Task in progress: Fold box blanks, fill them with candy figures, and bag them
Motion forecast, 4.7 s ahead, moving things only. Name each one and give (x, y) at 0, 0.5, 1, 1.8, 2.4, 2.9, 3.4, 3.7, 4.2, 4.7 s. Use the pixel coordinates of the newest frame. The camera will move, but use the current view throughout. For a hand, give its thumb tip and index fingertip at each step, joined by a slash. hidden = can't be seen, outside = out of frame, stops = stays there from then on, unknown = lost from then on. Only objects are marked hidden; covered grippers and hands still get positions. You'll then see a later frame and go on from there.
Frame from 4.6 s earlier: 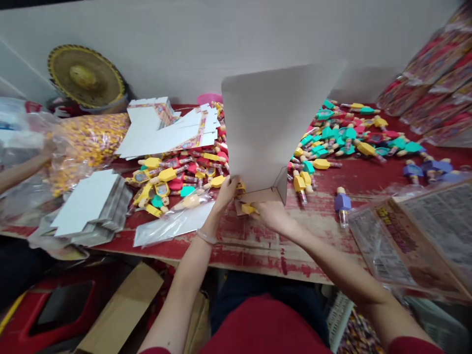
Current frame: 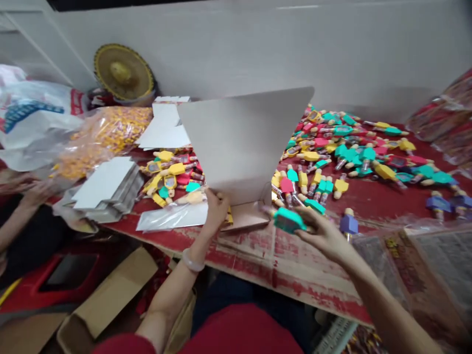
green candy figure: (288, 220) hidden hidden (236, 201) (235, 200) stops
green candy figure: (315, 206) (315, 206) (315, 206) (308, 230) (268, 211) (234, 206) stops
green candy figure: (292, 175) (292, 175) (292, 175) (292, 175) (292, 175) (292, 175) (302, 182) (309, 187) (247, 223) (235, 215)
right hand: (295, 226)/(291, 208) (240, 210)/(238, 211) (231, 205)/(225, 202) (311, 210)/(320, 201) (266, 209)/(277, 207) (235, 212)/(239, 205) (283, 169)/(283, 170) (305, 183)/(308, 180) (260, 229)/(248, 227) (243, 220)/(239, 209)

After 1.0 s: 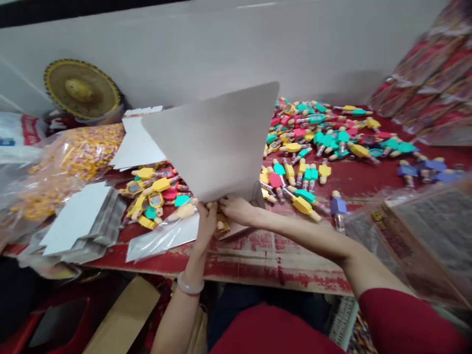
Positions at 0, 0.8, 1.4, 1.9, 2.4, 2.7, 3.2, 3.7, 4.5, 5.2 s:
green candy figure: (305, 196) (304, 221) (262, 212) (228, 213) (230, 213) (230, 213) (230, 214) (228, 212) (231, 215) (231, 214)
green candy figure: (279, 169) (279, 169) (279, 169) (279, 169) (290, 176) (298, 180) (245, 228) (231, 222) (234, 224) (235, 223)
red candy figure: (275, 180) (275, 180) (275, 180) (275, 180) (275, 180) (275, 180) (275, 180) (275, 180) (259, 196) (247, 207)
right hand: (224, 213)/(219, 211) (303, 201)/(309, 190) (260, 211)/(271, 206) (230, 219)/(233, 210) (269, 165)/(270, 166) (293, 176)/(295, 173) (259, 232)/(246, 232) (239, 226)/(234, 215) (277, 189)/(281, 188) (259, 215)/(250, 216)

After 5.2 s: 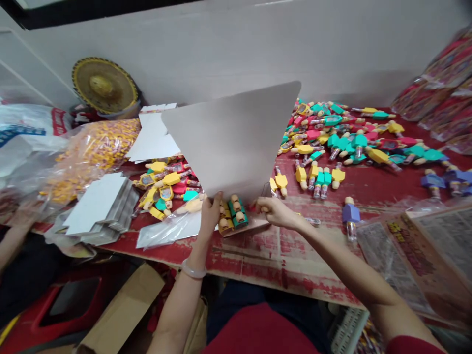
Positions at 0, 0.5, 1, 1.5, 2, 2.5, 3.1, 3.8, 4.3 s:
printed cardboard display box: (235, 169) (236, 170) (196, 181) (119, 219) (123, 218) (155, 202) (162, 192) (162, 184) (164, 185)
yellow candy figure: (223, 206) (222, 207) (197, 214) (149, 246) (154, 244) (163, 233) hidden hidden hidden
yellow candy figure: (226, 214) (225, 214) (202, 223) (154, 253) (161, 250) (171, 241) (176, 239) (175, 235) (174, 232)
yellow candy figure: (227, 225) (227, 225) (208, 236) (162, 264) (167, 262) (176, 251) (180, 247) (183, 242) (178, 241)
green candy figure: (235, 202) (234, 202) (211, 205) (164, 232) (170, 229) (179, 224) (180, 223) (181, 217) (180, 216)
green candy figure: (238, 210) (238, 211) (217, 215) (172, 237) (177, 235) (185, 231) (187, 229) (187, 223) (185, 223)
green candy figure: (241, 220) (240, 222) (222, 227) (177, 244) (181, 243) (189, 239) (189, 237) (189, 230) (187, 231)
red candy figure: (254, 205) (248, 203) (228, 199) (178, 221) (184, 218) (194, 213) (193, 211) (191, 204) (194, 206)
red candy figure: hidden hidden hidden hidden (234, 181) (248, 201) (217, 214) (205, 194) (204, 198)
left hand: (222, 190)/(219, 200) (221, 191)/(217, 199) (191, 200)/(190, 214) (130, 238)/(133, 240) (137, 236)/(139, 239) (163, 224)/(144, 231) (166, 227)/(156, 232) (170, 225)/(161, 228) (165, 218)/(156, 222)
right hand: (266, 214)/(257, 214) (254, 203)/(244, 194) (263, 182)/(264, 172) (200, 173)/(202, 165) (241, 188)/(240, 179) (253, 206)/(253, 199) (213, 217)/(217, 211) (199, 193)/(205, 177) (201, 193)/(204, 193)

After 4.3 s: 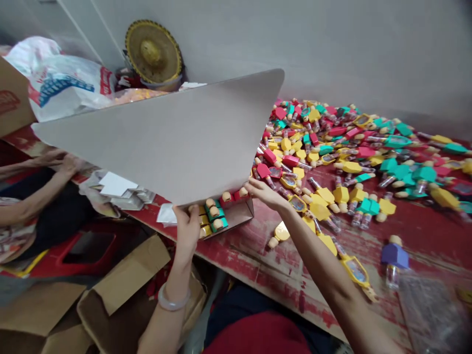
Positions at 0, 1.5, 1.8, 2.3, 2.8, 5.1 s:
red candy figure: (263, 170) (260, 205) (238, 211) (235, 209) (230, 213) hidden
purple candy figure: (395, 256) (395, 256) (395, 256) (395, 256) (395, 256) (302, 236)
right hand: (240, 189)/(240, 188) (250, 209)/(254, 203) (230, 212)/(241, 204) (227, 212)/(239, 204) (264, 173)/(264, 177) (311, 222)/(311, 223)

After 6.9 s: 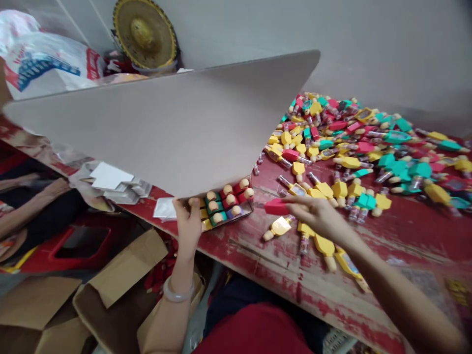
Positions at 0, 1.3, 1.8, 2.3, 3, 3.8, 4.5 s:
printed cardboard display box: (203, 159) (262, 169) (282, 181) (277, 195) (276, 187) (295, 205) (337, 265)
yellow candy figure: (203, 213) hidden (256, 183) hidden hidden hidden hidden
yellow candy figure: (206, 224) (233, 229) (255, 192) hidden hidden hidden hidden
green candy figure: (212, 199) (241, 200) (275, 175) hidden hidden hidden hidden
green candy figure: (215, 208) (245, 209) (273, 185) hidden hidden hidden hidden
green candy figure: (219, 218) (249, 219) (271, 194) hidden hidden hidden hidden
red candy figure: (228, 192) (258, 192) (290, 178) hidden hidden hidden hidden
red candy figure: (240, 187) (271, 188) hidden hidden hidden hidden hidden
red candy figure: (230, 202) (261, 201) (288, 189) hidden hidden hidden hidden
red candy figure: (246, 195) (274, 196) hidden hidden hidden hidden hidden
purple candy figure: (235, 211) (264, 212) (286, 198) hidden hidden hidden hidden
clear plastic bag: (165, 208) (165, 208) (165, 208) (165, 208) (165, 208) (165, 208) (243, 190)
left hand: (198, 196)/(188, 200) (227, 189)/(225, 188) (256, 146)/(259, 150) (244, 209)/(242, 199) (243, 198)/(243, 196) (304, 288)/(311, 274) (233, 197)/(229, 197)
right hand: (286, 203)/(280, 201) (275, 200)/(279, 196) (303, 184)/(301, 181) (297, 217)/(294, 200) (298, 205)/(293, 199) (269, 181)/(277, 168) (296, 217)/(280, 184)

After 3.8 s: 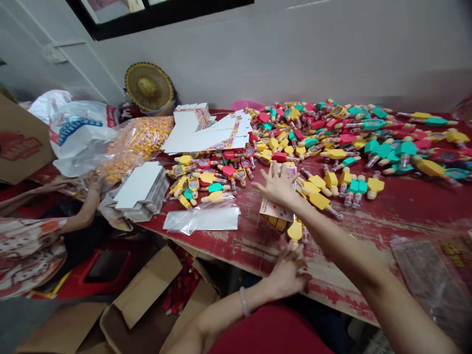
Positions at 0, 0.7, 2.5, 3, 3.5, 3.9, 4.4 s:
printed cardboard display box: (279, 197) (308, 235) (302, 231) (297, 245) (296, 275) (269, 205) (269, 205)
clear plastic bag: (202, 217) (227, 187) (307, 259) (297, 255) (318, 258) (274, 216) (267, 221)
left hand: (304, 275)/(309, 262) (224, 197)/(221, 198) unknown
right hand: (255, 180)/(262, 170) (271, 202)/(256, 178) (344, 218)/(347, 226) (326, 253)/(328, 260) (368, 197)/(353, 205) (307, 230)/(301, 237) (268, 258)/(263, 260)

